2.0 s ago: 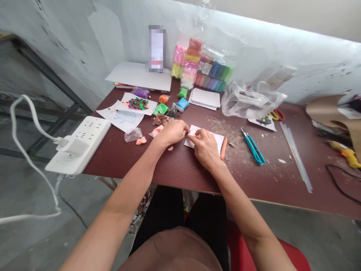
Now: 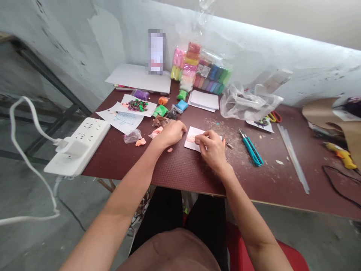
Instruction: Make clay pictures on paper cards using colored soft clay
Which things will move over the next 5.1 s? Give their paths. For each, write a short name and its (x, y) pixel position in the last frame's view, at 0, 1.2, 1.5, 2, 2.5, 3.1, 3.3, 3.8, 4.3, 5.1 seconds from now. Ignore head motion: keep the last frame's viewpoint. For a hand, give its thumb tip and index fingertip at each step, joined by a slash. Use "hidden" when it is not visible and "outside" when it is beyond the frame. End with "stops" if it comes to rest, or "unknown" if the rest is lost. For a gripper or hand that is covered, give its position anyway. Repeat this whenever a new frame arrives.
left hand: (180, 130)/(186, 132) (185, 130)/(189, 133) (186, 133)/(190, 136) (187, 135)/(192, 138) (187, 135)/(192, 138) (188, 134)/(191, 137) (189, 129)/(193, 130) (195, 121)/(194, 122) (187, 127)/(188, 131) (187, 128)/(188, 131)

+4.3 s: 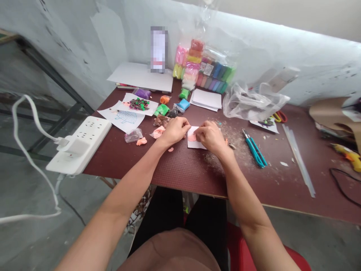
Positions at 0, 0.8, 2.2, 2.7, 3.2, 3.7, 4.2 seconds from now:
right hand: (199, 133)/(193, 135) (198, 133)/(191, 138) (196, 138)/(193, 141) (197, 136)/(193, 140) (194, 140)/(191, 144) (195, 142)/(191, 145) (194, 145)/(191, 147)

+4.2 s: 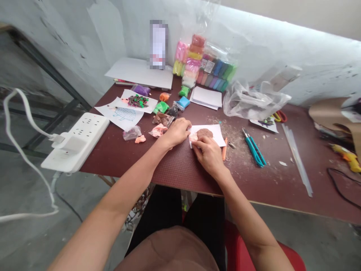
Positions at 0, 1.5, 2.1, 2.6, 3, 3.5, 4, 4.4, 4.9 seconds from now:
right hand: (194, 144)/(190, 145) (196, 143)/(191, 142) (199, 144)/(194, 142) (197, 139)/(200, 146) (193, 140)/(195, 146) (196, 137)/(195, 141) (197, 141)/(191, 139) (198, 142)/(192, 139) (197, 147)/(190, 142)

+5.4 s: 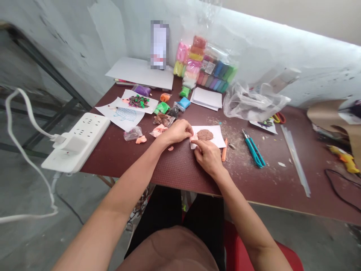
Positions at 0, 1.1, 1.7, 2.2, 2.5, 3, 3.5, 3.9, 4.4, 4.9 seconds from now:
left hand: (189, 135)/(193, 136) (185, 134)/(191, 136) (190, 142)/(187, 142) (189, 142)/(188, 141) (189, 142)/(192, 130) (190, 143)/(194, 133) (189, 142)/(193, 130) (188, 142)/(193, 132) (186, 131)/(188, 127) (188, 130)/(189, 127)
right hand: (197, 148)/(189, 141) (198, 146)/(191, 139) (198, 144)/(189, 138) (201, 148)/(193, 139) (203, 150)/(194, 141) stops

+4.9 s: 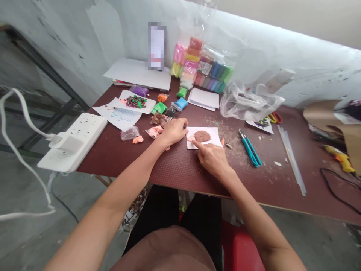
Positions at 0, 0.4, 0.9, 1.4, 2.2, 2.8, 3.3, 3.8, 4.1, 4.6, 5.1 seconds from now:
right hand: (201, 151)/(191, 142) (202, 145)/(193, 138) (196, 136)/(192, 138) (197, 138)/(190, 139) (201, 147)/(189, 138) (200, 147)/(190, 138) (200, 147)/(189, 138) (197, 145)/(188, 138) (198, 144)/(189, 135) (193, 137)/(191, 140) (189, 138)/(187, 141)

